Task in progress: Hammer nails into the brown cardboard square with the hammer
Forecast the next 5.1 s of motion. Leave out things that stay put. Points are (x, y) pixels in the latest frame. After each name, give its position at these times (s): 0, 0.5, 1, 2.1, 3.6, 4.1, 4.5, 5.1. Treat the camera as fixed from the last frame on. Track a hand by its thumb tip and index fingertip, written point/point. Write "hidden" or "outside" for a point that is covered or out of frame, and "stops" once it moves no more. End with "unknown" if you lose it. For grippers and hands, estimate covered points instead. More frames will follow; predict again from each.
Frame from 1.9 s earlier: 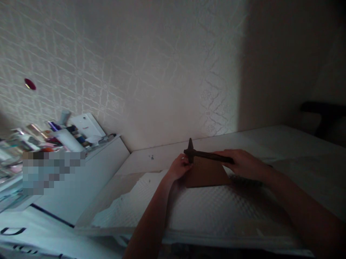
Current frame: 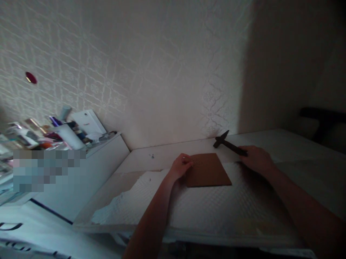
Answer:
dark hammer: (236, 149) (237, 151) hidden (245, 159) stops
small metal nail: hidden hidden hidden hidden hidden (164, 154) (176, 150) (193, 161)
left hand: (192, 164)/(190, 159) (191, 163)/(190, 159) (188, 162)/(189, 159) (172, 158)/(175, 155) (156, 156)/(158, 152) (164, 155)/(165, 154) (177, 150)/(177, 150) (192, 162)/(193, 161)

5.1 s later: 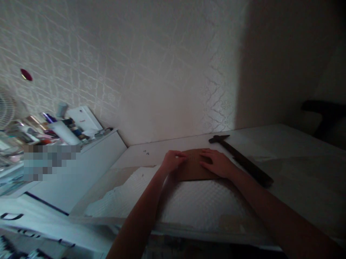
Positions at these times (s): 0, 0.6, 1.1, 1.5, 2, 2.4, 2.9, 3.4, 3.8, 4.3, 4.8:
dark hammer: (238, 156) (238, 156) (231, 149) (222, 140) (212, 153) stops
right hand: (201, 163)/(199, 154) (202, 162)/(200, 155) (232, 151)/(236, 149) (226, 146)/(224, 137) (218, 156)/(207, 148) stops

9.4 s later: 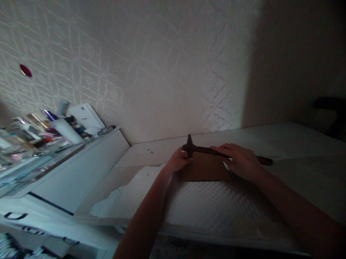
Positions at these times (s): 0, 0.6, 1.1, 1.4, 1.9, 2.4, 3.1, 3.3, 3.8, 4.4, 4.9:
dark hammer: (216, 153) (217, 152) (235, 146) (244, 148) (252, 156) stops
small metal nail: hidden hidden hidden hidden hidden hidden hidden hidden (148, 148) (195, 147) (196, 156)
left hand: (191, 162)/(190, 151) (191, 162)/(189, 153) (187, 158)/(188, 152) (184, 156)/(186, 151) (185, 154)/(186, 153) (168, 147)/(169, 146) (148, 150)/(149, 150) (148, 151)/(148, 149) (149, 147)/(148, 146) (194, 148)/(194, 147) (196, 157)/(197, 155)
right hand: (224, 157)/(211, 149) (224, 156)/(211, 148) (235, 148)/(232, 142) (244, 150)/(244, 146) (212, 160)/(210, 149) (210, 162)/(208, 153) stops

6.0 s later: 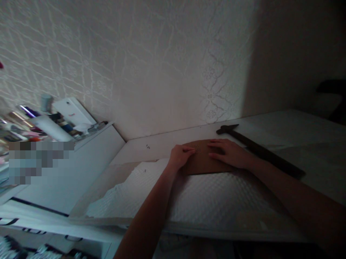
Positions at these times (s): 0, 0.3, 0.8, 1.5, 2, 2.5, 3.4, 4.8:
dark hammer: (254, 147) (254, 147) (244, 140) (234, 137) (229, 139) (222, 142) stops
left hand: (194, 151)/(195, 150) (194, 151)/(195, 150) (194, 152)/(194, 151) (195, 152)/(196, 151) (193, 156)/(196, 149) (190, 158)/(192, 149) stops
right hand: (209, 154)/(207, 146) (210, 154)/(207, 146) (237, 140)/(242, 136) (232, 140)/(228, 132) (228, 143)/(219, 134) (226, 145)/(215, 139) stops

